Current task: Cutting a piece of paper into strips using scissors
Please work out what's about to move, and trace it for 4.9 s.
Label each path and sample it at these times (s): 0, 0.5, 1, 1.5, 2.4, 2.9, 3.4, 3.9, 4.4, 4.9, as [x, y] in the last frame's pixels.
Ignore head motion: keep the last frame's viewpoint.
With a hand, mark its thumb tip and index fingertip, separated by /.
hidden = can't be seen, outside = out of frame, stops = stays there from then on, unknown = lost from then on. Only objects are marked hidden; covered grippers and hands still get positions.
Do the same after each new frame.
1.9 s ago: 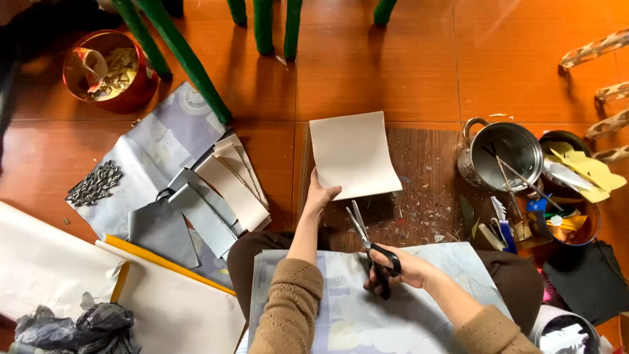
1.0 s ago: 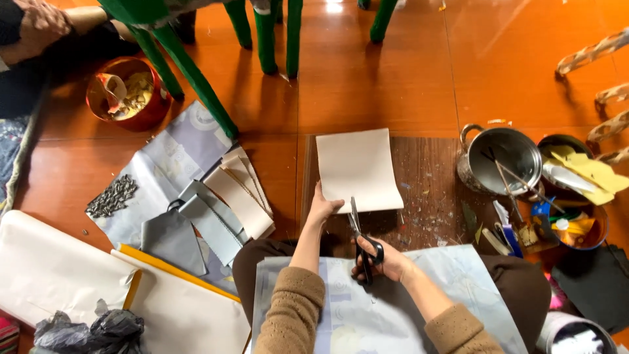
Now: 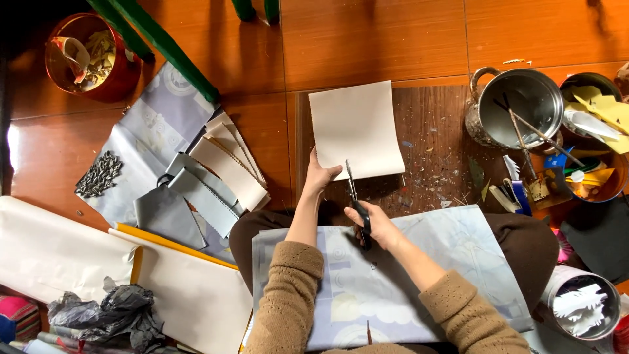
cream folded paper sheet: [355, 130] [368, 145] [371, 151] [371, 150] [371, 149] [370, 148] [371, 149] [371, 149] [371, 146] [372, 142]
black-handled scissors: [357, 205] [357, 200] [357, 193] [357, 192] [356, 192] [357, 191] [357, 192] [357, 192] [358, 188] [357, 183]
left hand: [346, 166]/[319, 144] [352, 176]/[329, 152] [355, 178]/[334, 153] [356, 177]/[335, 153] [356, 177]/[335, 154] [356, 177]/[334, 154] [357, 177]/[336, 153] [358, 177]/[336, 153] [351, 173]/[339, 151] [351, 170]/[336, 147]
right hand: [344, 209]/[346, 211] [348, 194]/[346, 200] [349, 186]/[350, 193] [346, 185]/[347, 194] [344, 186]/[346, 191] [345, 187]/[346, 190] [345, 187]/[346, 191] [345, 187]/[347, 191] [347, 184]/[345, 189] [346, 179]/[344, 186]

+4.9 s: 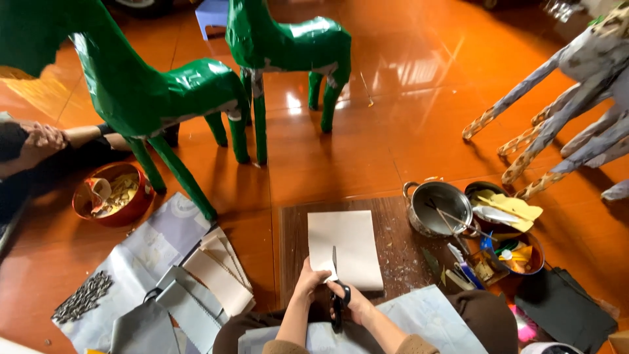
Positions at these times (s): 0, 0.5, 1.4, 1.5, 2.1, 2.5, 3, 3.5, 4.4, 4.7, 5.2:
cream folded paper sheet: [344, 248] [343, 253] [334, 254] [335, 252] [336, 254] [335, 256] [334, 256] [335, 258] [333, 248] stops
left hand: [329, 273]/[315, 256] [328, 278]/[317, 260] [324, 273]/[312, 268] [322, 273]/[314, 267] [310, 280]/[304, 272] [311, 289]/[303, 274] [309, 290]/[305, 273] [310, 299]/[303, 280] [303, 276]/[300, 274] [306, 276]/[302, 273] [306, 280]/[306, 274]
right hand: [326, 281]/[325, 290] [324, 280]/[315, 278] [322, 279]/[318, 289] [319, 283]/[319, 293] [323, 283]/[321, 295] [322, 285]/[320, 295] [324, 283]/[321, 294] [323, 290]/[322, 301] [320, 281]/[324, 288] stops

